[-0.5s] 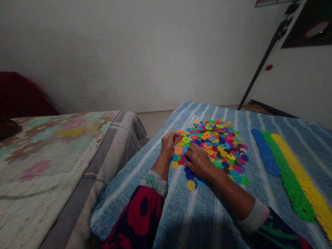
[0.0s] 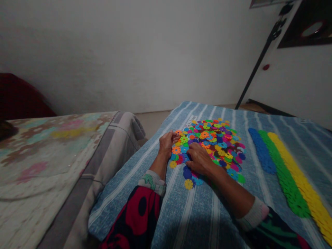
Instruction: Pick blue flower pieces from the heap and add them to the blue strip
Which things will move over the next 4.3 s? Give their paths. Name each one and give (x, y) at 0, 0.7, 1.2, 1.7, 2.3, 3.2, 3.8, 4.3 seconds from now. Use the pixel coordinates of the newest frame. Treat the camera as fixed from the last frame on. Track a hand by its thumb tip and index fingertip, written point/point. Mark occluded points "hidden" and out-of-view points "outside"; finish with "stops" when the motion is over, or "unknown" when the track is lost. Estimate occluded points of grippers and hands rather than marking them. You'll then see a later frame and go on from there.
blue flower piece: hidden (214, 147) (268, 155) (268, 164) (269, 166) stops
right hand: (187, 162)/(188, 159) (215, 149)/(215, 152) (272, 154)/(268, 155) (274, 159)/(271, 161) (207, 168)/(206, 167) (192, 166)/(191, 163) (207, 157)/(203, 159) (197, 168)/(197, 170)

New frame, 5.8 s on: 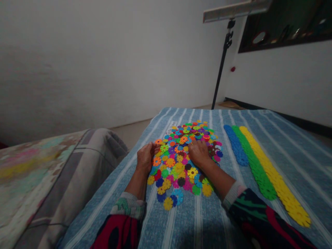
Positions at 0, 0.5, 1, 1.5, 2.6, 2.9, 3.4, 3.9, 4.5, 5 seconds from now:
blue flower piece: hidden hidden (197, 145) (198, 149) (239, 150) (242, 159) (243, 162) (243, 164) stops
right hand: (192, 149)/(191, 149) (194, 148)/(193, 148) (202, 143)/(198, 143) (195, 150)/(197, 151) (240, 146)/(240, 150) (243, 155)/(244, 159) (208, 153)/(204, 151) (174, 154)/(175, 151) (197, 152)/(198, 151) (200, 152)/(199, 152)

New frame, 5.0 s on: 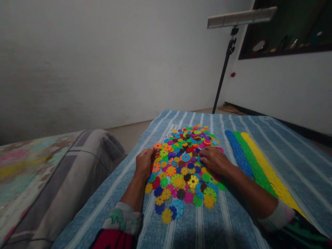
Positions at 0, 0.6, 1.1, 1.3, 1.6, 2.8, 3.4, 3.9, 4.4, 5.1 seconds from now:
right hand: (201, 158)/(200, 157) (196, 152)/(196, 153) (179, 156)/(180, 157) (186, 147)/(186, 148) (181, 147)/(184, 147) (186, 136)/(190, 137) (186, 139)/(190, 139) (190, 159)/(192, 159) (183, 161)/(187, 160) (185, 147)/(187, 145)

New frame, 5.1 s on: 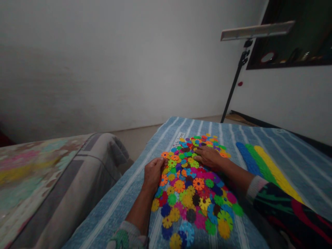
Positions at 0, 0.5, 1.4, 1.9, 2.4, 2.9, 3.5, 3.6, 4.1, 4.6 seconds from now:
right hand: (194, 157)/(196, 155) (193, 173)/(190, 167) (204, 170)/(206, 168) (197, 171)/(198, 168) (210, 185)/(206, 179) (218, 190)/(216, 192) (219, 178)/(216, 180) (218, 174)/(215, 176) (219, 174)/(218, 176) (219, 223)/(218, 216)

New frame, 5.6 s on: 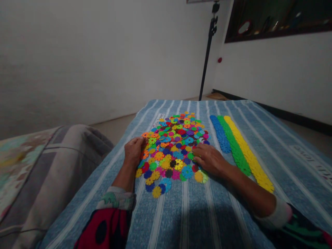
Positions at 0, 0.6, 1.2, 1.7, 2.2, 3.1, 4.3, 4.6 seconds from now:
light blue flower piece: hidden (201, 167) (201, 167) (201, 167) (201, 167) (204, 167) (208, 164) (221, 149)
left hand: (144, 139)/(146, 140) (144, 138)/(145, 139) (147, 139)/(148, 140) (153, 138)/(154, 143) (186, 177)/(190, 164) (204, 170)/(200, 168) (209, 165)/(205, 165) (221, 150)/(220, 149)
right hand: (193, 158)/(193, 159) (204, 190)/(201, 178) (226, 160)/(221, 162) (267, 150)/(264, 151) (262, 154)/(259, 154) (260, 153)/(257, 152) (258, 152)/(255, 151) (258, 152)/(255, 151)

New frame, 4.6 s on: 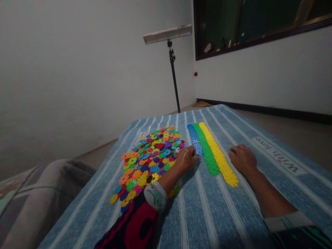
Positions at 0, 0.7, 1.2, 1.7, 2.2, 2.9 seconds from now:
light blue flower piece: (167, 153) (167, 153) (167, 153) (169, 152) (168, 148) (173, 163)
left hand: (197, 158)/(195, 158) (197, 161)/(194, 157) (199, 162)/(197, 157) (168, 155)/(169, 153) (168, 154)/(167, 157) (174, 161)/(175, 165)

